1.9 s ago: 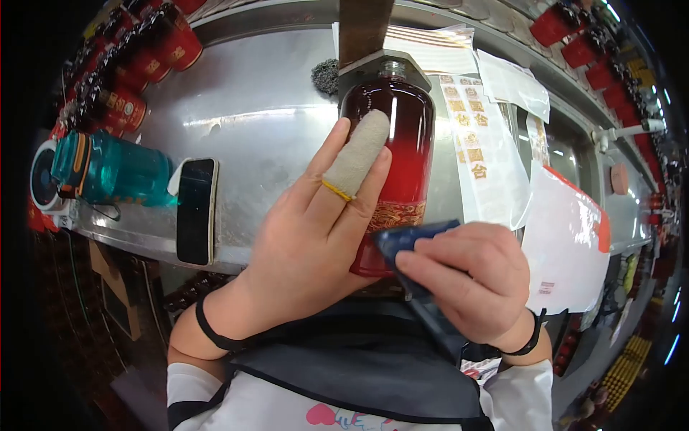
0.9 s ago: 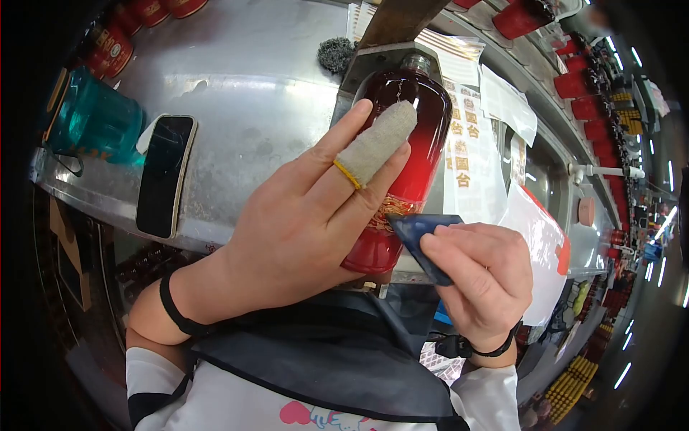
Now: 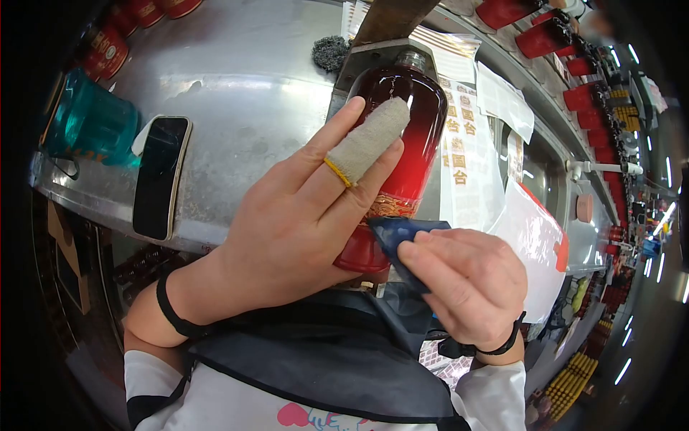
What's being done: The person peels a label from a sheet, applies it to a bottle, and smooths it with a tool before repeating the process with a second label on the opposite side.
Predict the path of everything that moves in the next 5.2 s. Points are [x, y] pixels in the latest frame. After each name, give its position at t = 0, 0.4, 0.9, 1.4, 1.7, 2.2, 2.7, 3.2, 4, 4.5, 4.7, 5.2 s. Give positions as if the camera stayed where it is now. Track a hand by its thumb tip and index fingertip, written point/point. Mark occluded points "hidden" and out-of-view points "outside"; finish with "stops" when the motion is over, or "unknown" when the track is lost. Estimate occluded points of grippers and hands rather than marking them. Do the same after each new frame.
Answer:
red gradient bottle with gold band: [392, 164] [392, 165] [386, 157] [386, 156] [385, 156] [391, 159] [387, 158] [386, 155] stops
blue plastic scraper: [409, 242] [403, 245] [468, 272] [482, 259] [480, 258] [466, 187] [459, 170] [453, 164] [461, 162] [452, 168] [452, 171] [457, 170]
left hand: [369, 248]/[402, 142] [368, 248]/[401, 144] [353, 239]/[390, 230] [361, 251]/[385, 227] [361, 254]/[389, 234] [367, 243]/[382, 211] [358, 246]/[388, 218] [363, 247]/[396, 219] [361, 251]/[394, 217] [351, 245]/[388, 221] stops
right hand: [428, 273]/[419, 240] [422, 279]/[411, 245] [454, 291]/[470, 263] [470, 269]/[487, 246] [468, 265]/[487, 243] [470, 184]/[466, 145] [457, 164]/[438, 126] [445, 161]/[420, 126] [449, 156]/[425, 122] [444, 161]/[420, 132] [441, 162]/[417, 134] [447, 162]/[419, 136]

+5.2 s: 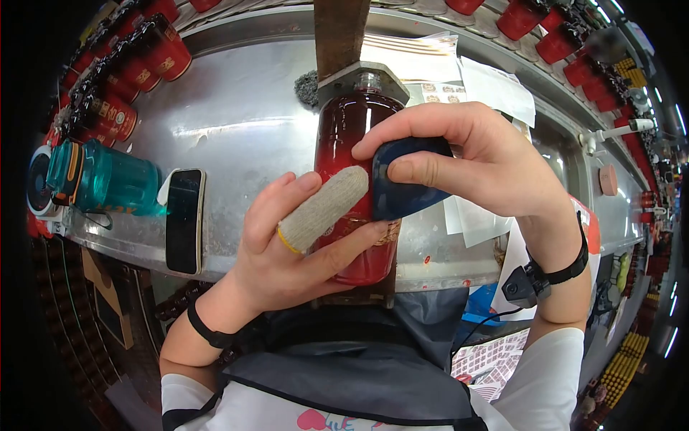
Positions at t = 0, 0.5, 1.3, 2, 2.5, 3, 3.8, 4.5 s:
blue plastic scraper: [409, 178] [448, 151] [404, 256] [399, 245] [379, 250] [383, 234] [384, 246] [418, 212]
left hand: [347, 261]/[370, 235] [353, 260]/[366, 219] [355, 261]/[352, 197] [361, 262]/[352, 171] [353, 261]/[347, 176] [360, 271]/[347, 181] [355, 267]/[340, 176] [351, 264]/[340, 173]
right hand: [394, 173]/[367, 155] [442, 146]/[431, 101] [413, 286]/[406, 256] [415, 290]/[397, 254] [406, 286]/[376, 251] [399, 279]/[367, 246] [404, 279]/[380, 252] [409, 232]/[408, 201]

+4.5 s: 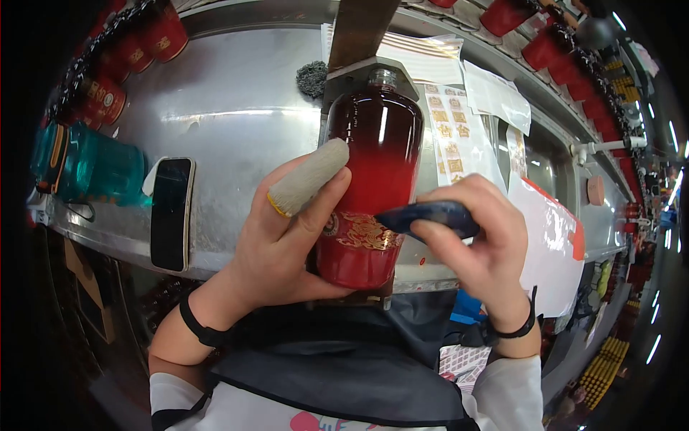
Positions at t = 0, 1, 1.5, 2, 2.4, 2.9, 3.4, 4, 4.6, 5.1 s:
blue plastic scraper: [431, 219] [409, 253] [409, 244] [420, 240] [422, 237] [452, 221] [448, 219] [418, 243] [425, 244] [417, 261]
left hand: [353, 267]/[355, 174] [349, 267]/[345, 169] [346, 268]/[340, 168] [352, 275]/[339, 168] [358, 278]/[344, 167] [349, 277]/[317, 168] [352, 275]/[319, 164] [355, 274]/[331, 163] [341, 266]/[318, 163] [350, 271]/[322, 162]
right hand: [419, 238]/[423, 208] [419, 284]/[415, 258] [416, 289]/[417, 261] [426, 282]/[424, 258] [426, 277]/[425, 252] [437, 237]/[450, 213] [436, 237]/[443, 214] [427, 278]/[432, 254] [434, 280]/[440, 249] [423, 294]/[424, 273]

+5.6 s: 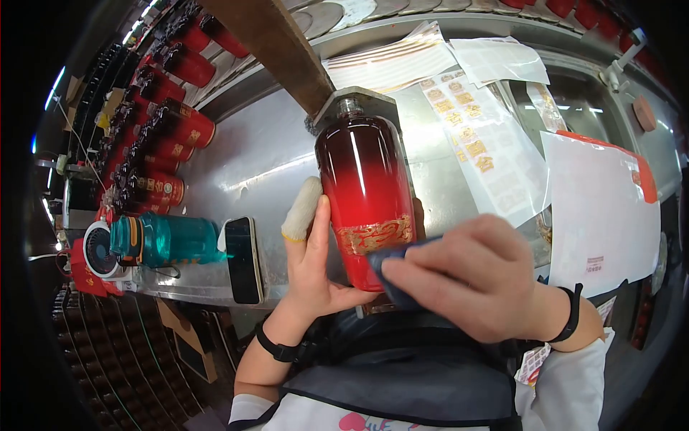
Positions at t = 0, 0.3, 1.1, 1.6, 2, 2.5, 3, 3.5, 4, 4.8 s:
red gradient bottle with gold band: [366, 194] [367, 195] [366, 194] [367, 193] [368, 192] [357, 198] [355, 198] [342, 203] [340, 205] [344, 201]
blue plastic scraper: [403, 267] [415, 261] [432, 237] [407, 243] [398, 269] [479, 242] [467, 233] [417, 240] [405, 240] [437, 232]
left hand: [385, 278]/[324, 195] [384, 275]/[326, 195] [383, 275]/[336, 196] [382, 277]/[337, 197] [384, 272]/[330, 194] [362, 276]/[307, 190] [373, 280]/[311, 190] [380, 305]/[325, 234] [342, 255]/[326, 252] [333, 252]/[324, 239]
right hand: [420, 304]/[400, 279] [422, 268]/[410, 243] [439, 246]/[430, 216] [422, 285]/[399, 262] [417, 303]/[391, 283] [467, 266]/[456, 238] [458, 243]/[463, 203] [409, 245]/[409, 194] [398, 244]/[399, 193] [437, 201]/[427, 184]

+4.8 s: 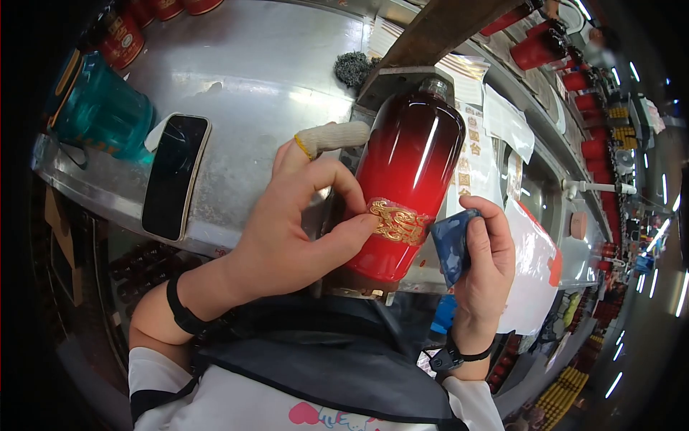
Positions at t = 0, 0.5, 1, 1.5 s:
blue plastic scraper: [453, 246] [448, 267] [428, 278] [426, 278]
left hand: [361, 227]/[351, 206] [393, 224]/[372, 145] [384, 219]/[372, 142] [377, 220]/[366, 143]
right hand: [469, 222]/[462, 202] [465, 214]/[447, 191] [417, 235]/[447, 180] [421, 228]/[446, 178]

